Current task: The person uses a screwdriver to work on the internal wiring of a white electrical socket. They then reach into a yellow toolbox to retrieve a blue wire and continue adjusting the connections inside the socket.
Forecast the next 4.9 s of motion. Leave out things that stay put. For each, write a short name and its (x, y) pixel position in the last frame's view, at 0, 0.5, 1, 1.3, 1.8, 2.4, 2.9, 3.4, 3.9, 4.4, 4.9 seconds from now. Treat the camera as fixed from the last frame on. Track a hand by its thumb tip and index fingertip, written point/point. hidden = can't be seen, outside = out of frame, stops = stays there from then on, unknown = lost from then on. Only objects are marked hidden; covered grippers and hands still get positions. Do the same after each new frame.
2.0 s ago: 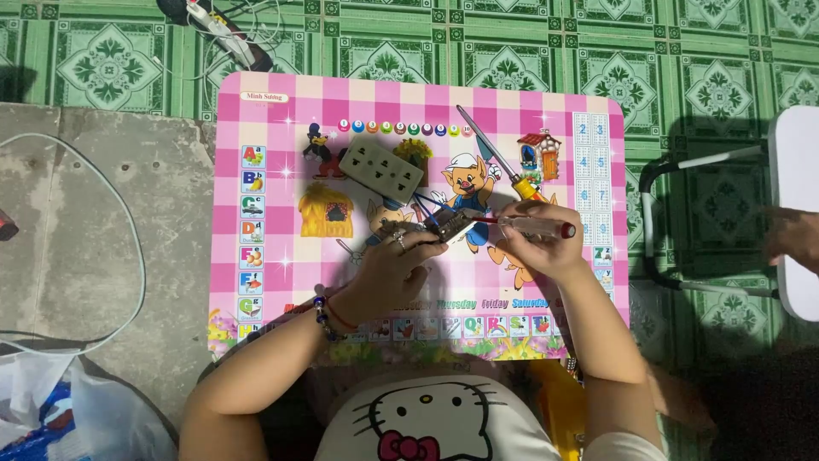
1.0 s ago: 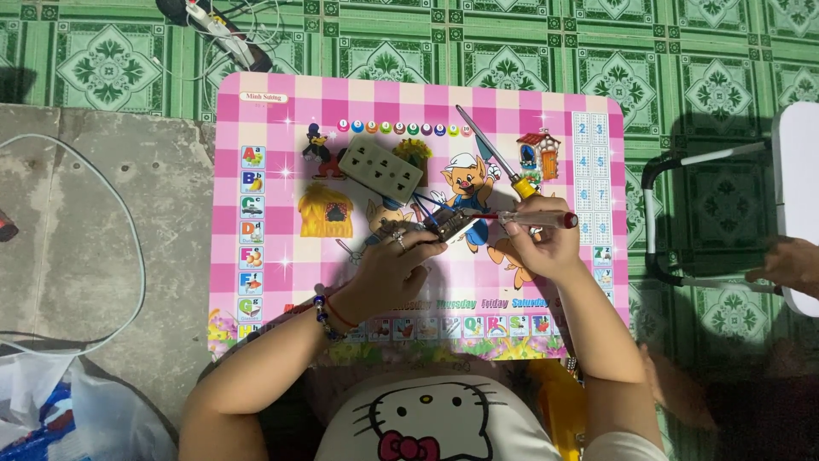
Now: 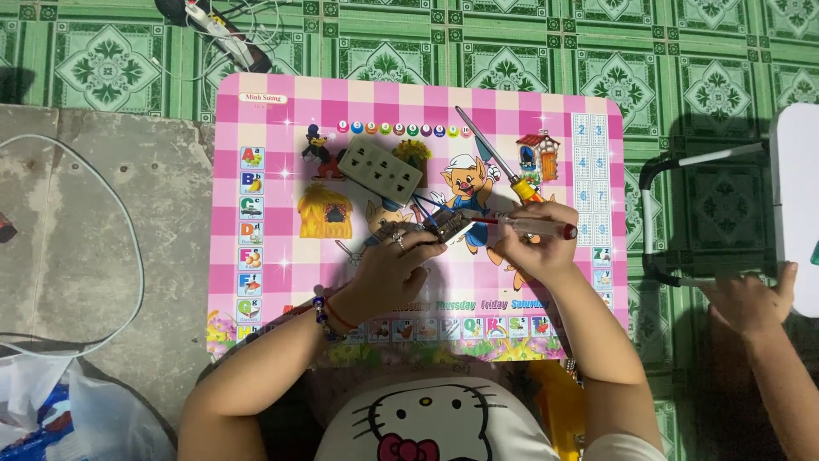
right hand: (504, 220)/(530, 208) (497, 230)/(503, 216) (501, 222)/(506, 213) (510, 218)/(517, 211) (506, 230)/(512, 229) (493, 223)/(495, 218) (512, 220)/(520, 217) (483, 234)/(499, 221) (498, 222)/(495, 217) (498, 220)/(490, 211) (496, 221)/(485, 211)

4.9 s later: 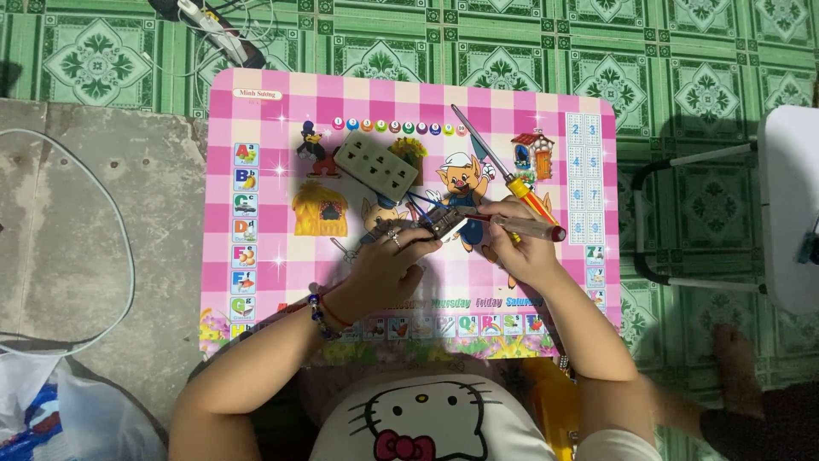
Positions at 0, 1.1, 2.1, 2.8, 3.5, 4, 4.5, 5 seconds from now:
clear-handled tester screwdriver with red cap: (516, 224) (518, 223) (519, 223) (518, 225) (514, 230) (513, 233) (516, 234) (519, 242)
right hand: (492, 219)/(482, 209) (486, 220)/(487, 217) (494, 219)/(496, 212) (487, 220)/(492, 214) (480, 227)/(488, 218) (487, 228)/(494, 224) (489, 224)/(495, 222) (497, 236)/(500, 233)

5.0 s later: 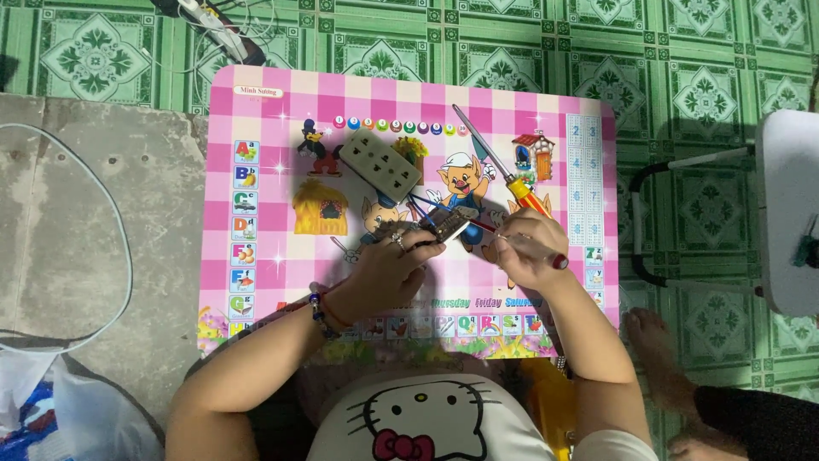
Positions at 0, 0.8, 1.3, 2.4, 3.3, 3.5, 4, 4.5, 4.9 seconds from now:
clear-handled tester screwdriver with red cap: (521, 243) (513, 233) (519, 238) (520, 212) (526, 233) (524, 232) (518, 240) (531, 233) (535, 225)
right hand: (499, 237)/(502, 234) (489, 227)/(499, 222) (484, 230)/(492, 228) (498, 222)/(528, 186) (500, 226)/(514, 224) (500, 226)/(512, 223) (504, 262)/(524, 207) (517, 238)/(525, 222) (521, 221)/(551, 221)

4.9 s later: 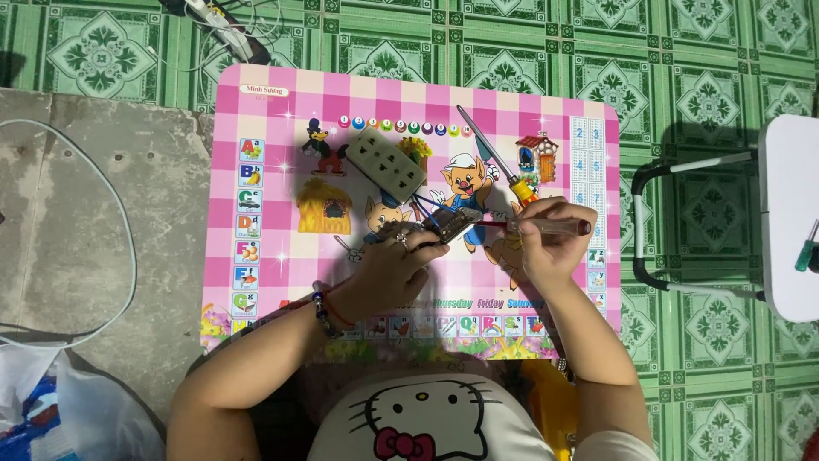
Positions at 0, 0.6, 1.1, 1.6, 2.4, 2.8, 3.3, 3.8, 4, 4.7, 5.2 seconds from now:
clear-handled tester screwdriver with red cap: (537, 225) (536, 229) (522, 241) (526, 235) (529, 235) (528, 236) (527, 236) (508, 230) (540, 226) (533, 233) (532, 232)
right hand: (523, 221)/(553, 221) (519, 221)/(549, 224) (496, 231)/(517, 228) (503, 233)/(534, 228) (503, 230)/(534, 226) (502, 230)/(533, 228) (503, 230)/(533, 228) (489, 224)/(511, 220) (524, 219)/(540, 219) (517, 217)/(530, 225) (516, 216)/(530, 225)

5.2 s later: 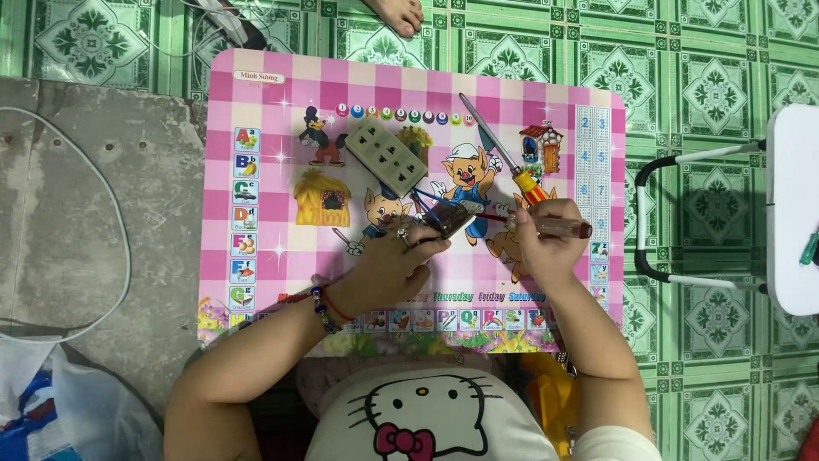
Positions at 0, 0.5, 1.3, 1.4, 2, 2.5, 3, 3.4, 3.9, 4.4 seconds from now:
clear-handled tester screwdriver with red cap: (537, 224) (538, 222) (533, 226) (533, 226) (527, 223) (542, 220) (526, 227) (522, 228) (525, 207) (500, 63)
right hand: (521, 208)/(535, 217) (520, 206)/(536, 213) (505, 216)/(532, 218) (501, 214)/(528, 218) (495, 218)/(503, 214) (522, 214)/(522, 210) (500, 219)/(505, 213) (492, 224)/(504, 217) (505, 199)/(501, 185) (494, 60)/(490, 59)

